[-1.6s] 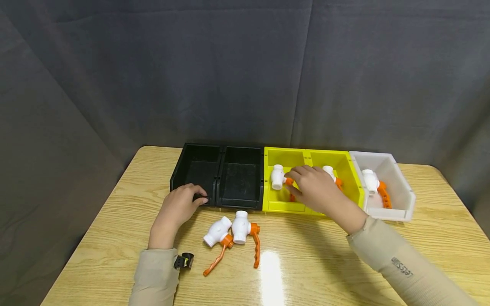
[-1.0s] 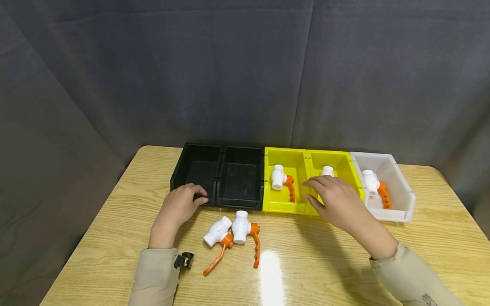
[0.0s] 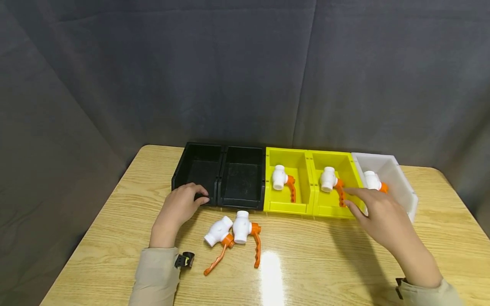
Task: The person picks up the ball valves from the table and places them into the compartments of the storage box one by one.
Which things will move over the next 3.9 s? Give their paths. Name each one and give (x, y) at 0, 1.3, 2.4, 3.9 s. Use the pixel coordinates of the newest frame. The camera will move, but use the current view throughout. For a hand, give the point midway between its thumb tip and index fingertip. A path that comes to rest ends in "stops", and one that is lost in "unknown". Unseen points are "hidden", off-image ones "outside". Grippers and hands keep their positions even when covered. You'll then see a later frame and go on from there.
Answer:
left hand: (211, 195) (212, 195) (211, 194) (238, 198)
right hand: (340, 195) (368, 194) (367, 210) (367, 210)

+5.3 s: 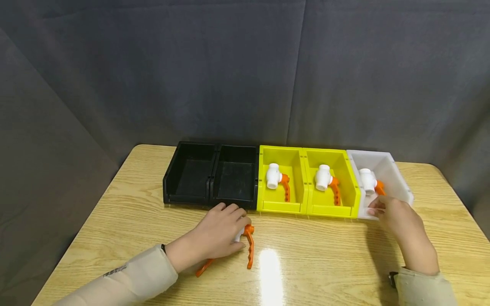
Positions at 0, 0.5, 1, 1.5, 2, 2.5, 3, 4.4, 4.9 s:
white ball valve with orange handle: (240, 232) (240, 232) (240, 232) (239, 234) (240, 228) (231, 219) (226, 200) (233, 167) (236, 168)
left hand: (249, 228) (248, 229) (248, 229) (248, 230) (247, 225) (239, 218) (233, 202) (240, 169) (241, 170)

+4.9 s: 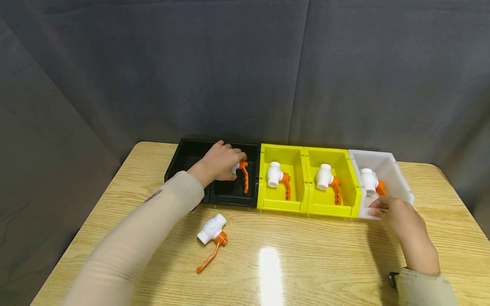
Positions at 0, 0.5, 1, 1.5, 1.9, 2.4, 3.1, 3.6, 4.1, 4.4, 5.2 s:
left hand: (242, 168) (244, 173) (244, 175) (244, 175) (246, 173) (241, 173) (234, 182) (230, 194) (225, 215) (224, 224) (222, 235)

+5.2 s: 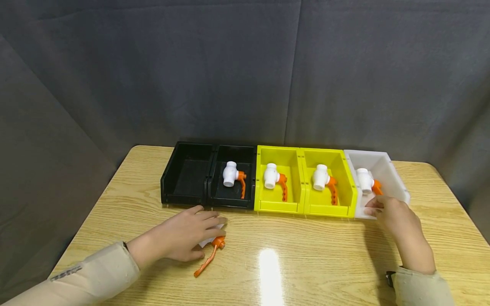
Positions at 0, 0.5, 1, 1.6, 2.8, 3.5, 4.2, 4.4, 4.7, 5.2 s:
white ball valve with orange handle: (211, 235) (211, 235) (211, 236) (211, 236) (194, 231) (186, 214) (181, 203) (181, 201) (180, 196) (181, 188)
left hand: (219, 238) (221, 237) (221, 236) (221, 235) (205, 227) (197, 211) (193, 200) (193, 199) (192, 196) (194, 188)

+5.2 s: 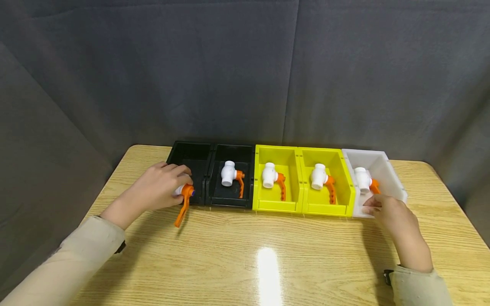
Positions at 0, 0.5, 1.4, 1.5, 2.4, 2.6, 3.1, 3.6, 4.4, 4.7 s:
white ball valve with orange handle: (179, 188) (181, 182) (182, 172) (182, 171) (184, 166) (186, 165) (189, 168) (189, 170) stops
left hand: (192, 188) (194, 183) (193, 174) (193, 173) (195, 165) (196, 165) (199, 167) (200, 170) stops

